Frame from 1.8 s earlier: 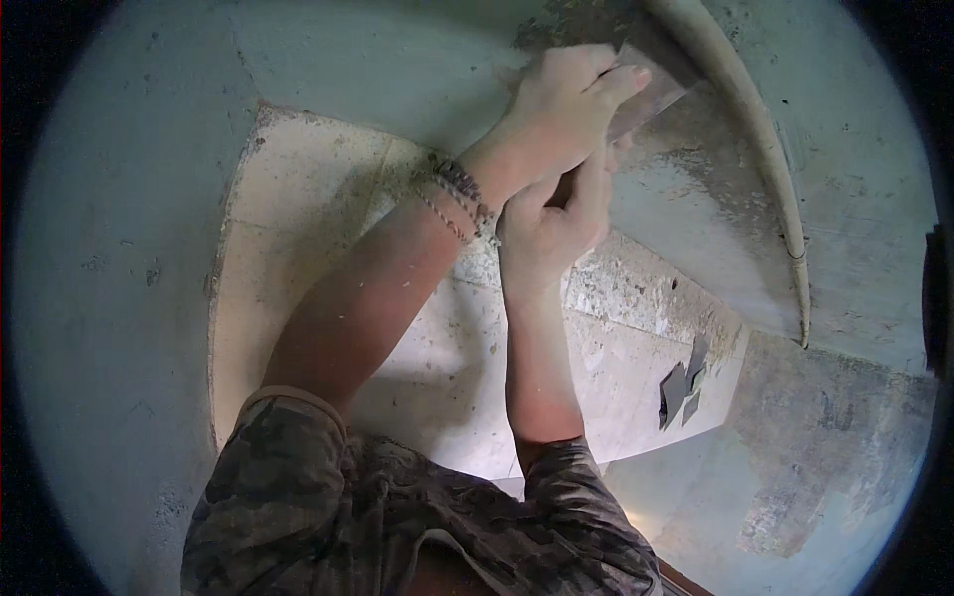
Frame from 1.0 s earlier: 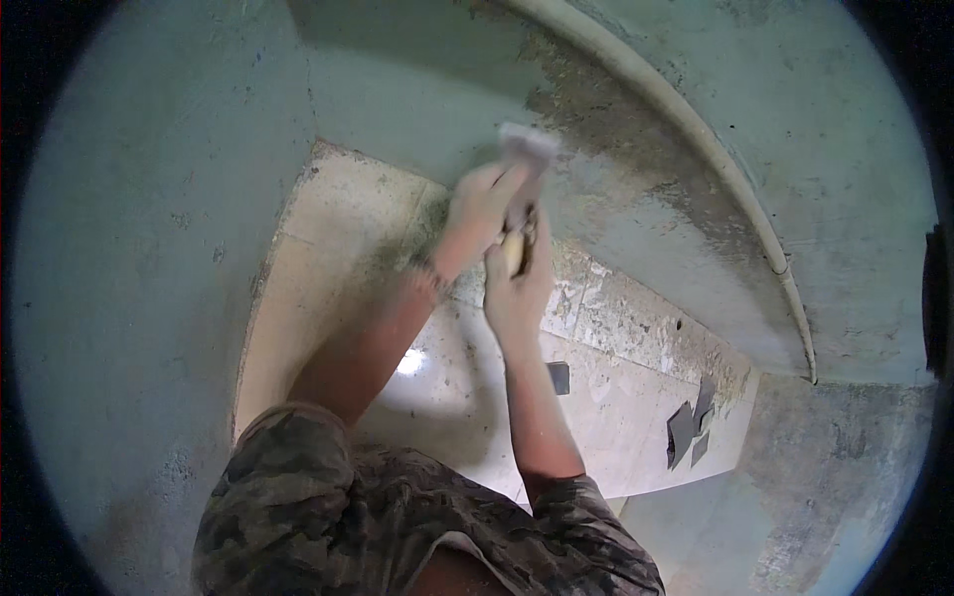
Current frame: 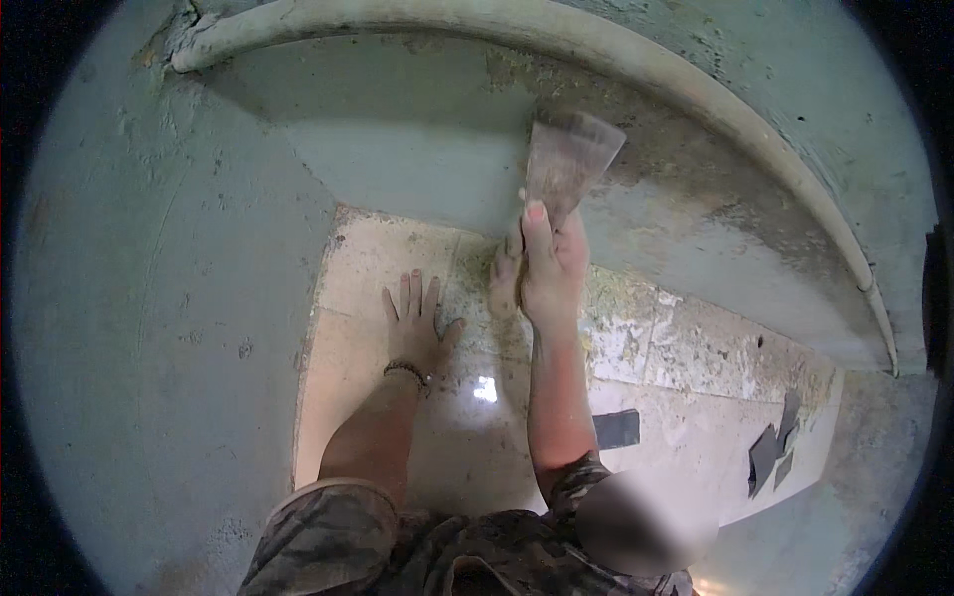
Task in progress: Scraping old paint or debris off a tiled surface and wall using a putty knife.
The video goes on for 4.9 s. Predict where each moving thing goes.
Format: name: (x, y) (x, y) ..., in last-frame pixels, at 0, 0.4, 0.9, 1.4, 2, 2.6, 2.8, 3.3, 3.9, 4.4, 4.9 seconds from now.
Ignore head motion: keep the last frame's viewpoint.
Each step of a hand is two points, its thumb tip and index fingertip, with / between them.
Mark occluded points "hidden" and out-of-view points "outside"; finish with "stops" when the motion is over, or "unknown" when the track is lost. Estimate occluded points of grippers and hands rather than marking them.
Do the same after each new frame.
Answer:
putty knife with wooden handle: (552, 197) (534, 174) (535, 152) (508, 156) (506, 176) (529, 182) (551, 174) (553, 177) (557, 176) (649, 231) (598, 306)
right hand: (538, 200)/(523, 202) (508, 176)/(498, 179) (517, 145)/(503, 155) (489, 155)/(474, 165) (487, 176)/(471, 191) (513, 183)/(490, 197) (536, 173)/(516, 189) (539, 170)/(513, 188) (539, 167)/(515, 183) (641, 223)/(617, 217) (597, 302)/(582, 303)

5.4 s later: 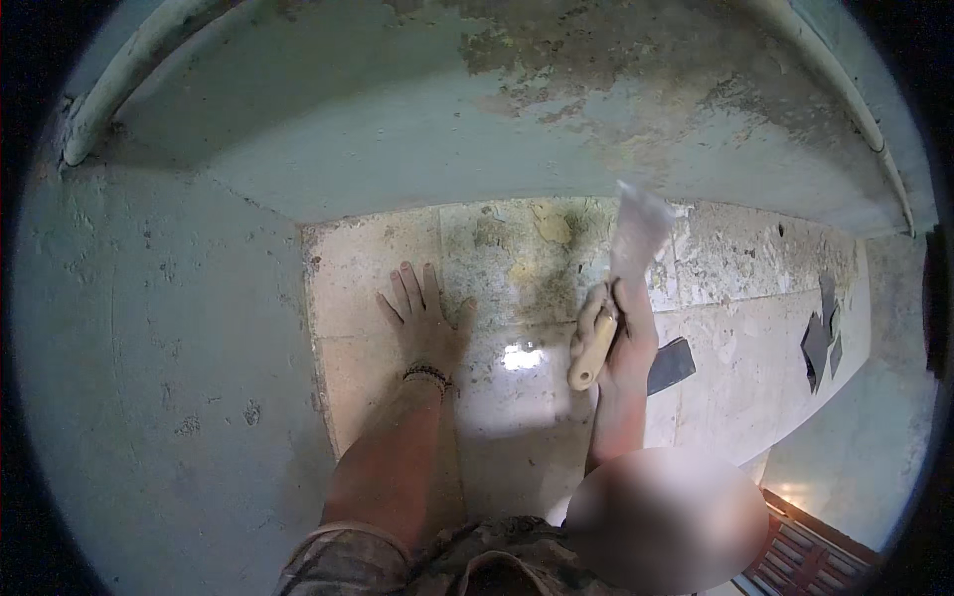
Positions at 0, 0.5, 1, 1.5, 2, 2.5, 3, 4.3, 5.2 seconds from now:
putty knife with wooden handle: (623, 276) (631, 333) (709, 204) (687, 200) (688, 222) (654, 214) (690, 266) (707, 197) (672, 231)
left hand: (469, 303)/(422, 267) (469, 299)/(423, 263) (454, 304)/(413, 267) (450, 299)/(412, 263) unknown
right hand: (612, 284)/(593, 283) (634, 380)/(635, 348) (735, 240)/(727, 212) (709, 231)/(701, 207) (703, 249)/(695, 223) (675, 231)/(665, 213) (708, 295)/(699, 266) (731, 216)/(723, 201) (692, 258)/(670, 251)

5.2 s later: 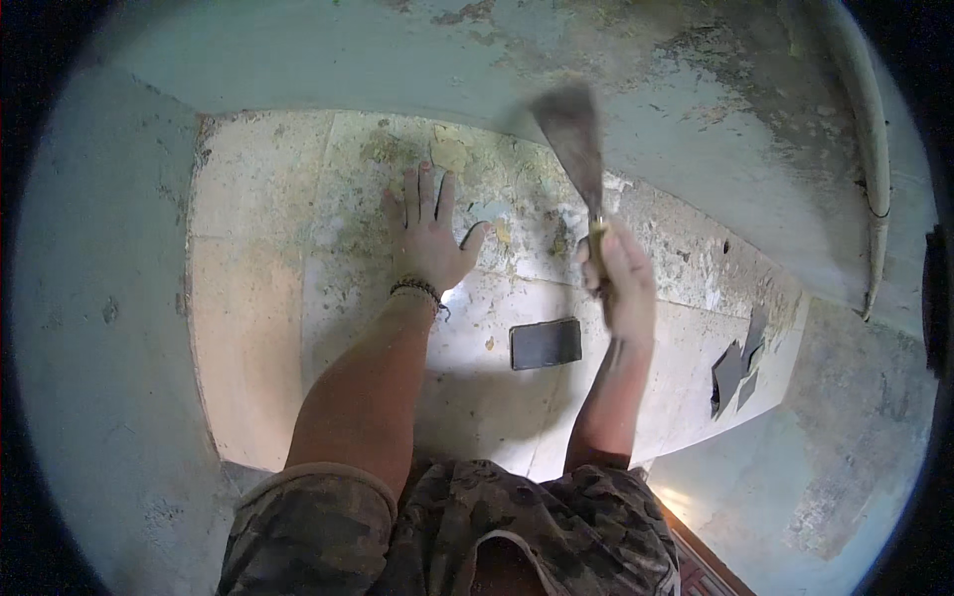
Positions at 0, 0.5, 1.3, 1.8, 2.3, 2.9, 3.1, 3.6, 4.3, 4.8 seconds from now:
putty knife with wooden handle: (590, 197) (583, 215) (560, 167) (608, 186) (573, 175) (569, 181) (537, 150) (552, 211) (513, 195) (517, 199)
right hand: (604, 234)/(582, 219) (589, 235)/(579, 217) (572, 191)/(571, 173) (601, 203)/(599, 192) (578, 192)/(570, 188) (572, 197)/(558, 203) (542, 176)/(535, 172) (558, 225)/(539, 230) (505, 211)/(489, 218) (514, 212)/(502, 208)

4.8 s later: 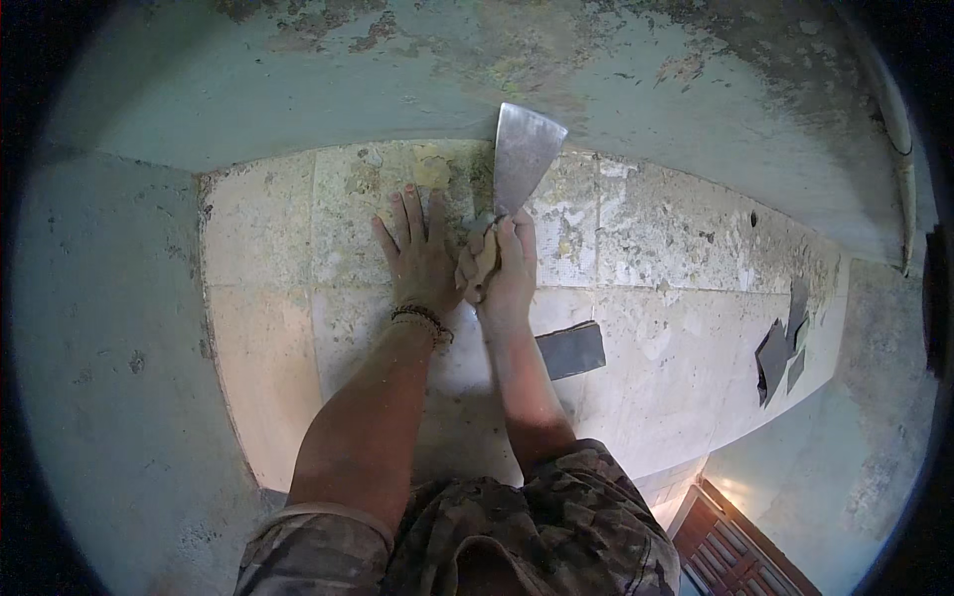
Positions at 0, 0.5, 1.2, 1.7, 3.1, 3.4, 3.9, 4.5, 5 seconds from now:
putty knife with wooden handle: (508, 206) (564, 227) (507, 135) (483, 134) (534, 118) (528, 111) (572, 109) (550, 92) (583, 98)
left hand: (463, 246)/(430, 193) (476, 240)/(429, 196) (486, 236)/(444, 186) (472, 238)/(430, 191) unknown
right hand: (507, 220)/(495, 218) (586, 239)/(564, 234) (419, 149)/(500, 127) (393, 166)/(476, 138) (517, 110)/(536, 111) (506, 111)/(531, 105) (531, 109)/(551, 111) (534, 101)/(548, 100) (555, 96)/(568, 99)

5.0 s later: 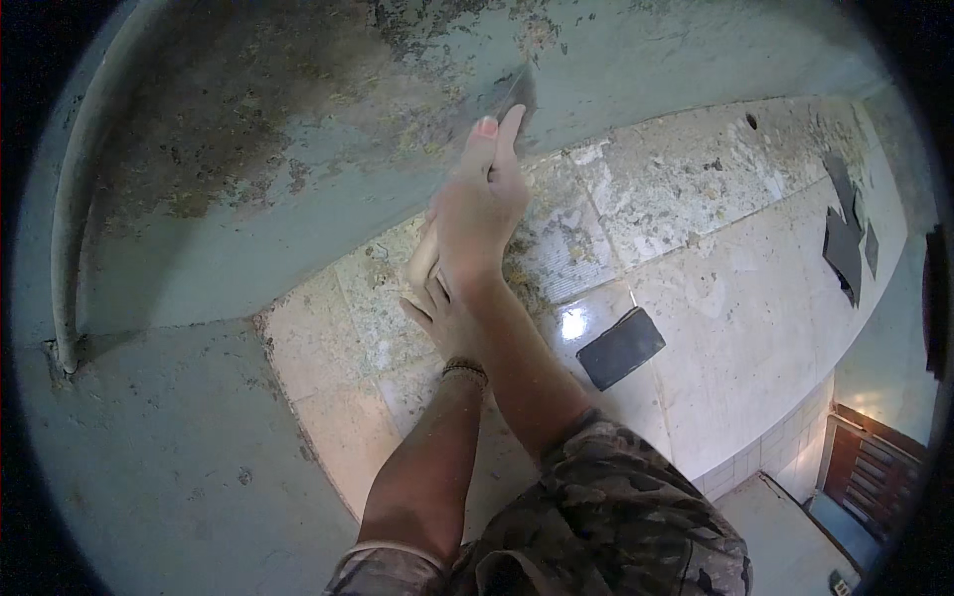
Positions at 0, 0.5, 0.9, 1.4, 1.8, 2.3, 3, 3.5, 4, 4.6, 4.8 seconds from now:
putty knife with wooden handle: (499, 119) (443, 158) (473, 139) (459, 167) (464, 175) (535, 125) (531, 123) (463, 170) (516, 135) (520, 128) (486, 155)
right hand: (468, 137)/(494, 125) (425, 173)/(454, 146) (453, 162)/(482, 140) (443, 181)/(465, 160) (452, 183)/(477, 160) (513, 139)/(535, 130) (509, 141)/(532, 128) (458, 173)/(488, 152) (498, 146)/(522, 136) (504, 138)/(526, 127) (486, 154)/(509, 137)

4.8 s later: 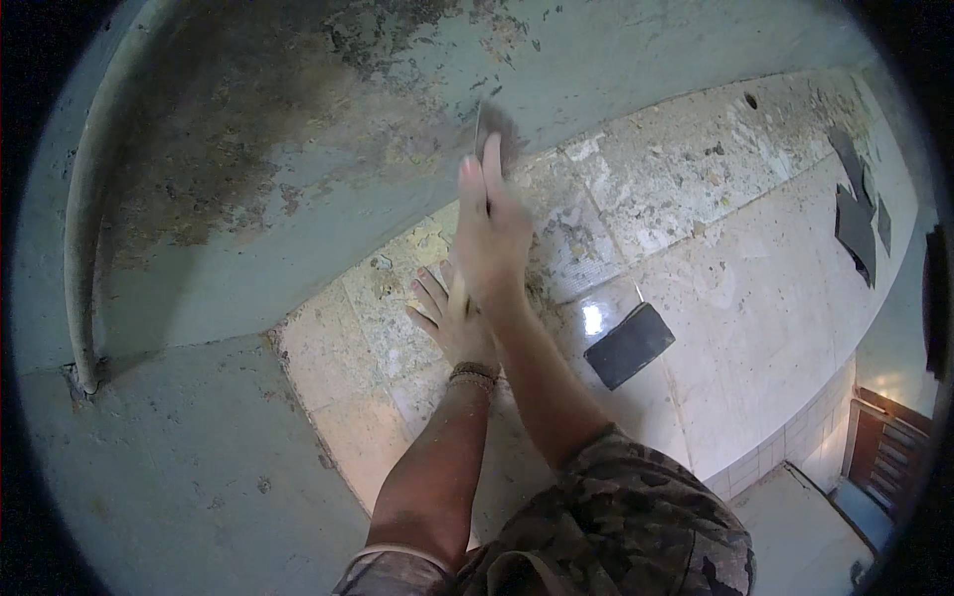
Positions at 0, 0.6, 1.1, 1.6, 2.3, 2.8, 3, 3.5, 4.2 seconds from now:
putty knife with wooden handle: (480, 155) (484, 158) (531, 105) (483, 126) (529, 84) (474, 149) (539, 56) (510, 82) (594, 212)
left hand: (488, 294)/(446, 264) (492, 291)/(452, 261) (493, 287)/(445, 261) (485, 288)/(443, 260) (493, 288)/(445, 262) (501, 294)/(456, 262) (490, 288)/(441, 262) (498, 296)/(453, 263) (505, 285)/(448, 262)
right hand: (478, 155)/(503, 135) (478, 152)/(507, 133) (511, 117)/(532, 105) (467, 131)/(494, 112) (506, 101)/(528, 84) (474, 138)/(507, 111) (507, 69)/(532, 54) (499, 85)/(531, 58) (580, 183)/(585, 156)

